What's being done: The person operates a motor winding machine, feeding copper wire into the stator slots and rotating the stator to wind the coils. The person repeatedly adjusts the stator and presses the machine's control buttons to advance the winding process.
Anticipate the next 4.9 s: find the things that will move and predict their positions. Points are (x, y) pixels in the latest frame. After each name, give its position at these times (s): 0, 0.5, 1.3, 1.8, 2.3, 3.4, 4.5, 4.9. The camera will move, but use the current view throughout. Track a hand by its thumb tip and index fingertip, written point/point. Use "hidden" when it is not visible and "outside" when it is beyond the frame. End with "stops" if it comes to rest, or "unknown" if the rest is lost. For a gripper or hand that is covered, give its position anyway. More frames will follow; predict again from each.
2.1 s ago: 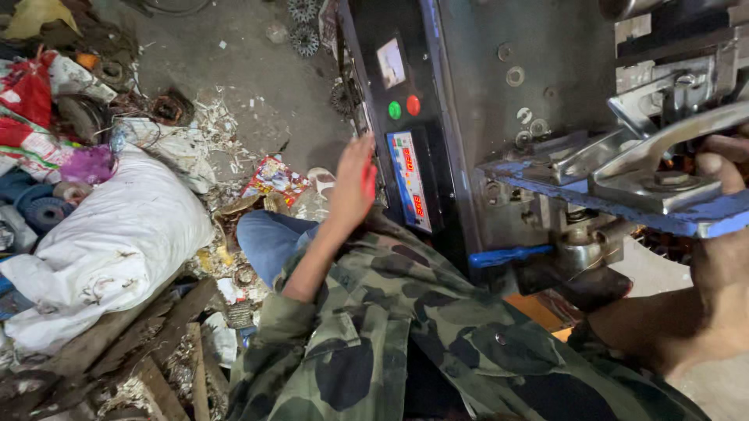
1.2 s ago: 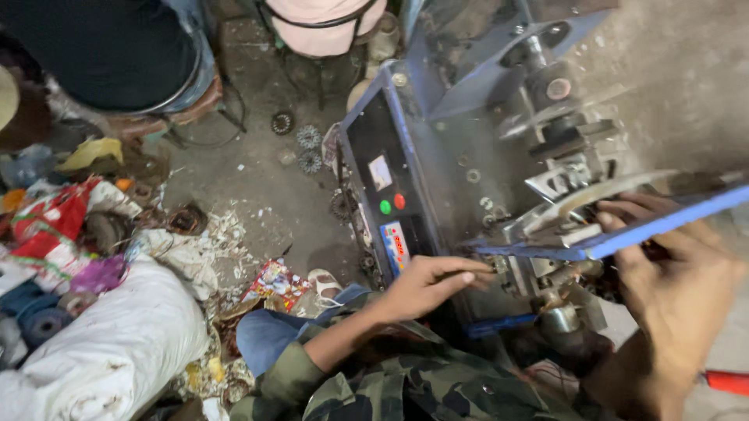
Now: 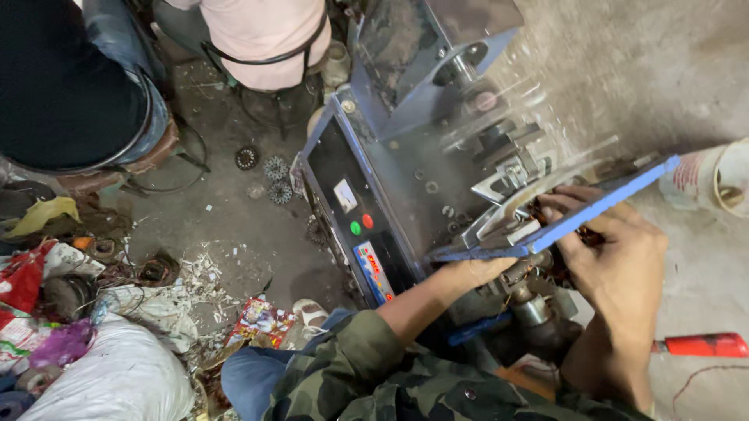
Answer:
copper-wound stator on shaft: (576, 248) (570, 234) (551, 240) (558, 236) (571, 221) (564, 239) (550, 247) (551, 251)
left hand: (527, 247)/(535, 228) (515, 251)/(533, 233) (507, 244)/(524, 219) (495, 249)/(528, 227) (504, 237)/(536, 215) (491, 253)/(527, 225) (526, 229)/(522, 207) (525, 258)/(533, 240)
right hand: (552, 216)/(554, 194) (549, 219)/(550, 197) (544, 220)/(542, 197) (539, 223)/(539, 200) (549, 216)/(541, 191) (539, 225)/(544, 202) (552, 223)/(551, 196) (554, 227)/(559, 198)

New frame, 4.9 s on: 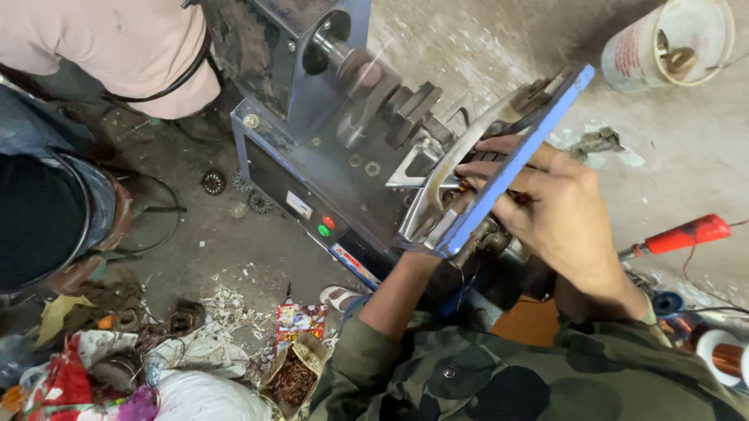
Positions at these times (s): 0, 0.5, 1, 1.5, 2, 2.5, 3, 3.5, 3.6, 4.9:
copper-wound stator on shaft: (497, 205) (497, 196) (504, 192) (496, 187) (505, 185) (503, 201) (503, 206) (502, 211) stops
left hand: (486, 210)/(489, 189) (486, 191)/(486, 170) (472, 169)/(477, 148) (461, 161)/(469, 138) (469, 172)/(466, 150) (466, 170)/(469, 163) (460, 170)/(464, 161) (448, 215)/(472, 162) (445, 218)/(464, 164) (445, 223)/(463, 164)
right hand: (476, 195)/(469, 164) (470, 192)/(462, 171) (466, 198)/(453, 176) (463, 188)/(454, 166) (488, 197)/(479, 177) (488, 208)/(497, 189) (490, 231)/(484, 208) (480, 223)/(465, 200) (478, 220)/(465, 198) (476, 217)/(459, 197)

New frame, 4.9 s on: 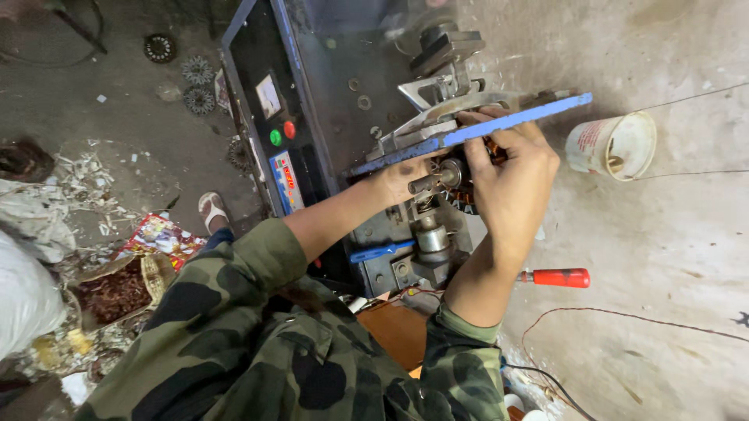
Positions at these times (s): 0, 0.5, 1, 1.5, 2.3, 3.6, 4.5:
copper-wound stator on shaft: (468, 173) (469, 172) (470, 176) (468, 174) (476, 169) (465, 156) (474, 175)
left hand: (413, 169)/(448, 138) (442, 147)/(452, 139) (424, 163)/(457, 144) (432, 160)/(461, 138) (414, 181)/(442, 169) (376, 49)/(390, 43) (435, 221)/(432, 172)
right hand: (471, 136)/(472, 109) (469, 138)/(470, 113) (469, 138)/(471, 115) (468, 138)/(470, 112) (477, 134)/(478, 110) (466, 133)/(470, 114) (486, 147)/(494, 135)

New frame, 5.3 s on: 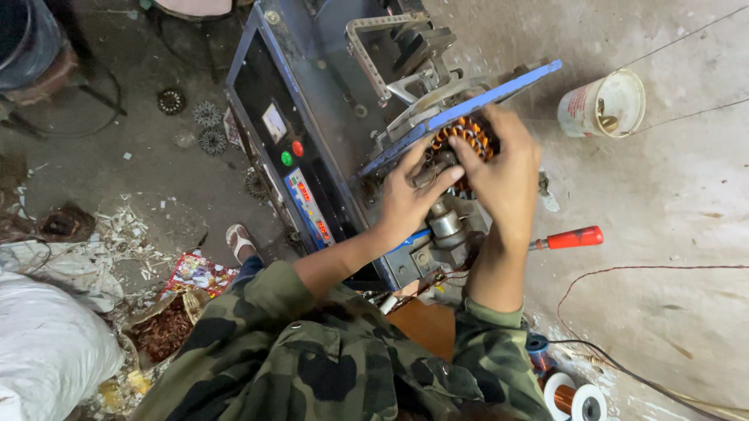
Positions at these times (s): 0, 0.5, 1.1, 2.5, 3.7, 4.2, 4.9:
copper-wound stator on shaft: (461, 154) (475, 160) (467, 163) (467, 150) (461, 166) (477, 160) (477, 160)
left hand: (459, 173)/(440, 131) (453, 188)/(453, 141) (444, 192)/(444, 148) (442, 179)/(451, 142) (442, 189)/(442, 149) (452, 187)/(457, 140) (452, 185)/(452, 132)
right hand: (457, 139)/(479, 105) (463, 161)/(502, 139) (457, 161)/(484, 146) (457, 155)/(471, 156) (454, 159)/(464, 140) (458, 167)/(514, 135) (460, 166)/(511, 140)

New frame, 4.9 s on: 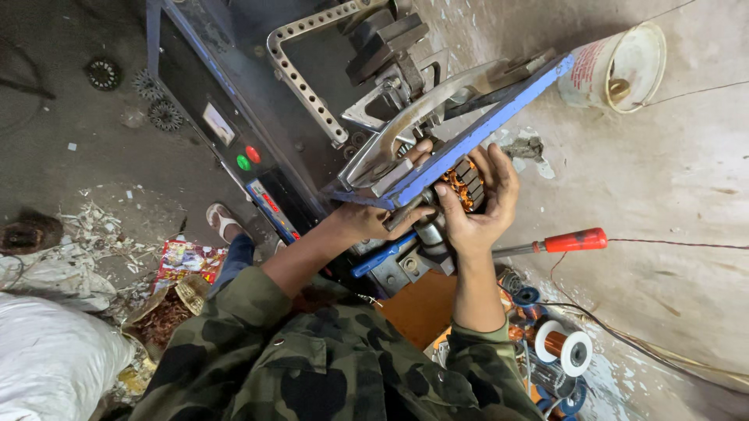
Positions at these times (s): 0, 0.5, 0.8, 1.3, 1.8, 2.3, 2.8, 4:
copper-wound stator on shaft: (456, 181) (452, 187) (452, 180) (435, 205) (437, 193) (438, 189) (443, 180) (421, 218)
left hand: (431, 211)/(422, 159) (431, 208)/(422, 158) (425, 204)/(421, 161) (391, 181)/(396, 149) (387, 167)/(418, 138) (398, 146)/(413, 131) (390, 145)/(408, 121) (245, 194)/(215, 181)
right hand: (438, 185)/(497, 151) (441, 181)/(463, 167) (432, 175)/(440, 163) (433, 188)/(441, 165) (425, 189)/(432, 165) (420, 191)/(426, 169) (419, 184)/(430, 163) (408, 188)/(402, 160)

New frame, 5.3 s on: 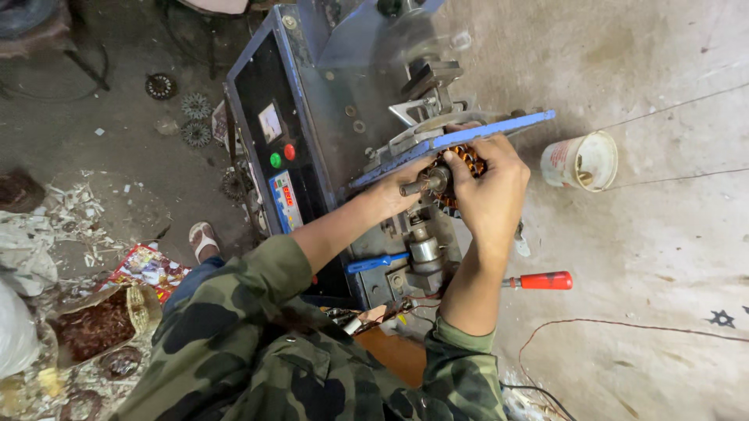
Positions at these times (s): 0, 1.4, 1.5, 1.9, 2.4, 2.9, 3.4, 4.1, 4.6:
copper-wound stator on shaft: (456, 178) (457, 179) (458, 182) (461, 185) (469, 185) stops
left hand: (441, 166)/(452, 160) (429, 178)/(441, 160) (424, 178)/(441, 161) (441, 194)/(458, 186) (446, 182)/(466, 180) (442, 163)/(455, 164) (450, 185)/(458, 182) (447, 180)/(457, 178) (446, 176)/(456, 174)
right hand: (450, 155)/(456, 127) (449, 155)/(454, 119) (447, 156)/(450, 120) (448, 155)/(442, 117) (459, 162)/(449, 122) stops

